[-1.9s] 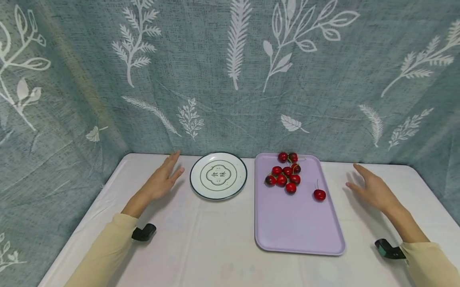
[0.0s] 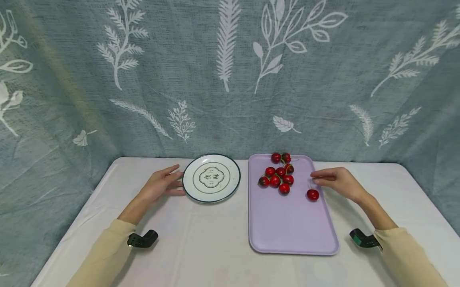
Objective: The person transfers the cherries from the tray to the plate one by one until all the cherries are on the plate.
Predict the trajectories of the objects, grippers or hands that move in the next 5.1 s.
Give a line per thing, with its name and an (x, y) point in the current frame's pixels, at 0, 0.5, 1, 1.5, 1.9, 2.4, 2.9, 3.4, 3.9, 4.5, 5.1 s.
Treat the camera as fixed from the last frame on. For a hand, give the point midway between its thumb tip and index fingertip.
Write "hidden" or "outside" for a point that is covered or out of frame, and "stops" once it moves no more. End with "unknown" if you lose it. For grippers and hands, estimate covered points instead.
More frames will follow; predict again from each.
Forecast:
red cherry: (313, 195) (313, 195) (313, 195) (304, 196) (297, 187) (287, 167) (270, 154) (244, 156) (227, 161) (213, 163) (205, 164)
left hand: (172, 168) (175, 170) (177, 174) stops
right hand: (301, 177) (298, 178) (298, 180) (299, 183) (297, 177) (291, 165) (274, 154) (249, 157) (233, 162) (216, 163) (205, 166)

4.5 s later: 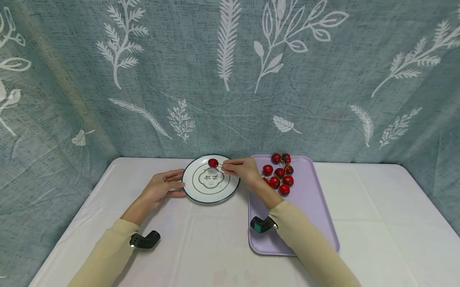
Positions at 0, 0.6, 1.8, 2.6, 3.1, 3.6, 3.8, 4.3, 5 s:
red cherry: (213, 163) (205, 164) (190, 177) stops
red cherry: (286, 159) (286, 159) (286, 159) (286, 159) (286, 159) (286, 159) (286, 159) (286, 162) (290, 149)
right hand: (216, 163) (205, 166) (219, 151) (277, 145) (291, 154) (287, 160) (286, 160) (286, 161) (289, 153)

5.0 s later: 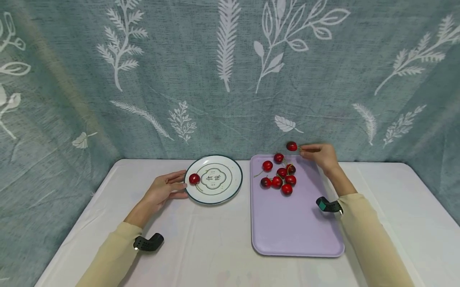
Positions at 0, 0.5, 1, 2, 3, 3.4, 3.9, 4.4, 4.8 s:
red cherry: (291, 146) (285, 135) (267, 135) (233, 148) (208, 155) (201, 163) (197, 168) (201, 169) (205, 169)
right hand: (290, 150) (282, 143) (265, 143) (233, 156) (208, 164) (202, 170) (197, 174) stops

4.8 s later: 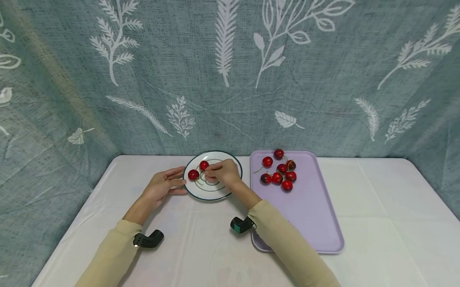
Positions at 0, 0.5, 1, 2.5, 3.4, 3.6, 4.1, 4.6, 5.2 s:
red cherry: (291, 177) (291, 177) (291, 177) (291, 177) (289, 167) (276, 166) (255, 171) (240, 177) (210, 187)
right hand: (197, 170) (209, 163) (230, 152) (278, 161) (281, 155) (274, 155) (254, 161) (234, 166) (210, 172)

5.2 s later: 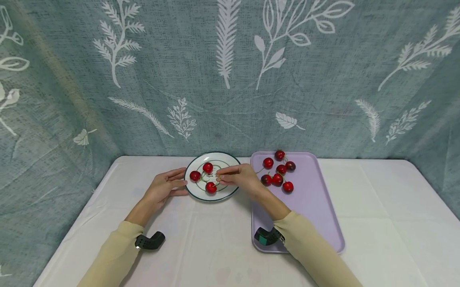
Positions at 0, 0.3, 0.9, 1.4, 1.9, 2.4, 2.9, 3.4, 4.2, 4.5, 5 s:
red cherry: (211, 187) (207, 188) (199, 183) stops
red cherry: (287, 187) (287, 187) (287, 187) (287, 187) (287, 187) (287, 187) (287, 187) (287, 187) (283, 190) (280, 191) (279, 192)
red cherry: (277, 179) (277, 179) (277, 179) (277, 179) (277, 179) (277, 179) (277, 179) (277, 179) (273, 183) (271, 183) (264, 186)
right hand: (211, 173) (211, 178) (207, 180) (206, 180) (211, 174) (238, 162) (264, 162) (271, 169) (268, 176) (267, 175) (264, 179)

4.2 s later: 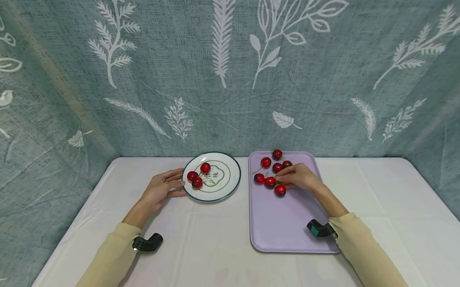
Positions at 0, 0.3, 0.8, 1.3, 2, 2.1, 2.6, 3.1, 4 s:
red cherry: (280, 190) (278, 191) (277, 191) (276, 192) (263, 181) (259, 181) (238, 184) (219, 189) (202, 190)
red cherry: (270, 183) (269, 183) (261, 186) stops
right hand: (266, 176) (264, 175) (261, 179) (265, 176) (255, 168) (252, 168) (233, 170) (215, 175) (204, 181)

